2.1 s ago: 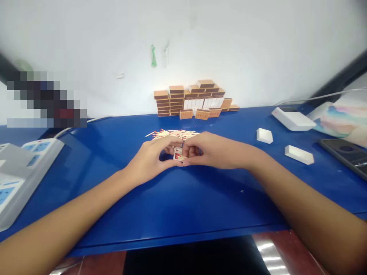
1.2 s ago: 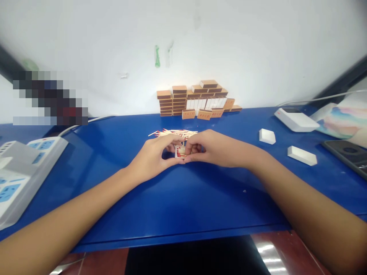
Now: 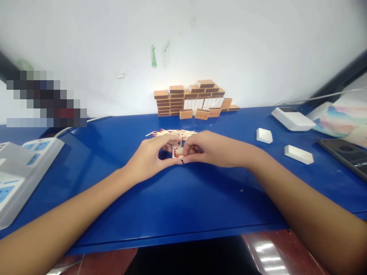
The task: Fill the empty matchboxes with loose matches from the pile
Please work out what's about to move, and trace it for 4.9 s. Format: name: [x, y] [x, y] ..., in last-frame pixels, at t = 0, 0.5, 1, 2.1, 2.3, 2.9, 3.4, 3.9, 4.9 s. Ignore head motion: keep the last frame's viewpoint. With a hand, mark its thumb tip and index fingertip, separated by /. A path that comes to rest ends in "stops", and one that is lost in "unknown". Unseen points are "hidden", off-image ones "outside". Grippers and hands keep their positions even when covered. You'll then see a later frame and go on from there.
white matchbox tray with matches: [178, 153] [180, 151] [174, 137] [176, 143] [176, 142] [177, 144] [176, 144] [177, 150] [178, 153]
left hand: [183, 164]/[182, 143] [182, 163]/[181, 142] [174, 145]/[168, 126] [179, 150]/[172, 130] [179, 149]/[172, 129] [182, 153]/[175, 132] [181, 150]/[174, 133] [182, 157]/[180, 136] [184, 161]/[181, 143]
right hand: [182, 162]/[189, 163] [185, 156]/[191, 156] [193, 150]/[201, 151] [182, 137]/[186, 139] [183, 142]/[188, 142] [181, 144]/[185, 142] [181, 148]/[182, 152] [180, 150]/[184, 155] [180, 153]/[190, 160]

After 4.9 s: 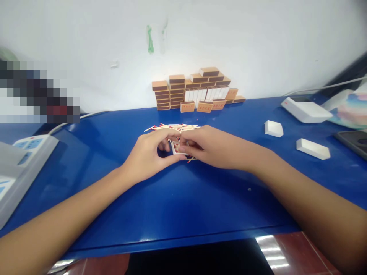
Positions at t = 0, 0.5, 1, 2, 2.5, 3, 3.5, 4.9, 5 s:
left hand: [185, 157]/[182, 137] [186, 160]/[183, 146] [186, 160]/[183, 148] [186, 159]/[185, 150] [186, 159]/[185, 151] [186, 159]/[184, 152] [185, 160]/[184, 151] stops
right hand: [180, 149]/[192, 156] [183, 152]/[190, 158] stops

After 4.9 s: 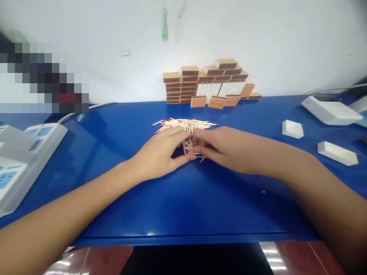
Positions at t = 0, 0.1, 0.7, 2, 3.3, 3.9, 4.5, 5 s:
white matchbox tray with matches: [191, 147] [191, 147] [191, 147] [191, 147] [192, 146] [196, 144] [197, 143] [196, 140]
left hand: [195, 156]/[196, 145] [195, 156]/[196, 145] [195, 156]/[196, 145] [196, 156]/[195, 145] [194, 155]/[196, 138] [193, 156]/[195, 129] [192, 152]/[192, 141] [193, 150]/[190, 148]
right hand: [196, 150]/[198, 154] [196, 149]/[199, 153] [196, 149]/[198, 154] [195, 149]/[197, 153] [196, 148]/[189, 149] [197, 140]/[201, 143] [204, 131]/[211, 135] [209, 124]/[213, 129]

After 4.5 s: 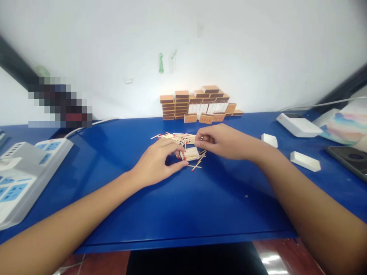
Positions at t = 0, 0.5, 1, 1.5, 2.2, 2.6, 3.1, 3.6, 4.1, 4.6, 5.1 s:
white matchbox tray with matches: [190, 154] [189, 152] [181, 138] [183, 142] [184, 148] [187, 145] [182, 140] [187, 151] [186, 148] [180, 142] [188, 148]
red-tipped wooden match: hidden hidden [195, 154] [195, 156] [185, 145] hidden hidden hidden hidden hidden hidden
red-tipped wooden match: hidden hidden hidden hidden hidden [194, 153] [194, 153] [188, 147] hidden hidden hidden
red-tipped wooden match: hidden hidden hidden hidden [195, 158] [195, 158] [195, 158] [195, 158] [195, 158] [192, 159] [187, 143]
left hand: [186, 162]/[186, 153] [186, 161]/[184, 158] [179, 145]/[175, 135] [180, 149]/[179, 135] [185, 155]/[179, 132] [184, 154]/[180, 133] [181, 149]/[175, 130] [186, 157]/[184, 138] [186, 154]/[182, 136] [180, 148]/[174, 133] [187, 155]/[182, 137]
right hand: [195, 144]/[202, 147] [200, 138]/[203, 142] [207, 158]/[202, 151] [201, 156]/[208, 158] [187, 147]/[191, 147] [196, 138]/[197, 139] [202, 152]/[207, 153] [193, 146]/[196, 149] [192, 140]/[194, 143] [198, 159]/[200, 161] [193, 142]/[195, 144]

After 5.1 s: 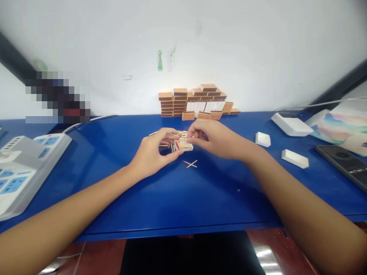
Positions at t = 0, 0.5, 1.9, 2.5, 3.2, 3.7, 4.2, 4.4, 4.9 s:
white matchbox tray with matches: [185, 145] [182, 142] [186, 152] stops
red-tipped wooden match: [192, 164] [192, 164] [185, 149] hidden hidden hidden hidden hidden hidden
red-tipped wooden match: [190, 163] [190, 163] [186, 150] hidden hidden hidden hidden hidden hidden
left hand: [184, 152]/[180, 135] [181, 150]/[177, 133] [185, 157]/[186, 141] [184, 158]/[185, 154] stops
right hand: [189, 139]/[192, 142] [194, 160]/[194, 155] [185, 151]/[194, 153] [187, 149]/[193, 152] [187, 150]/[193, 152] [188, 150]/[193, 153] [185, 150]/[192, 153] stops

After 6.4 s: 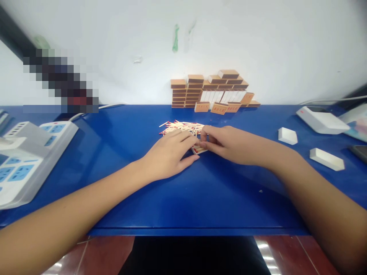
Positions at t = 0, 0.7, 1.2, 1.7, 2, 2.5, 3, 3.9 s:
left hand: [198, 156]/[199, 148] [199, 157]/[201, 152] [198, 156]/[199, 150] [199, 157]/[201, 144] [200, 159]/[201, 141] [198, 155]/[200, 139] [198, 155]/[200, 138] [199, 152]/[202, 127]
right hand: [200, 143]/[205, 146] [204, 147]/[211, 150] [202, 146]/[207, 149] [202, 147]/[208, 152] [201, 149]/[206, 152] [202, 147]/[209, 153] [205, 147]/[211, 152] [200, 142]/[204, 147]

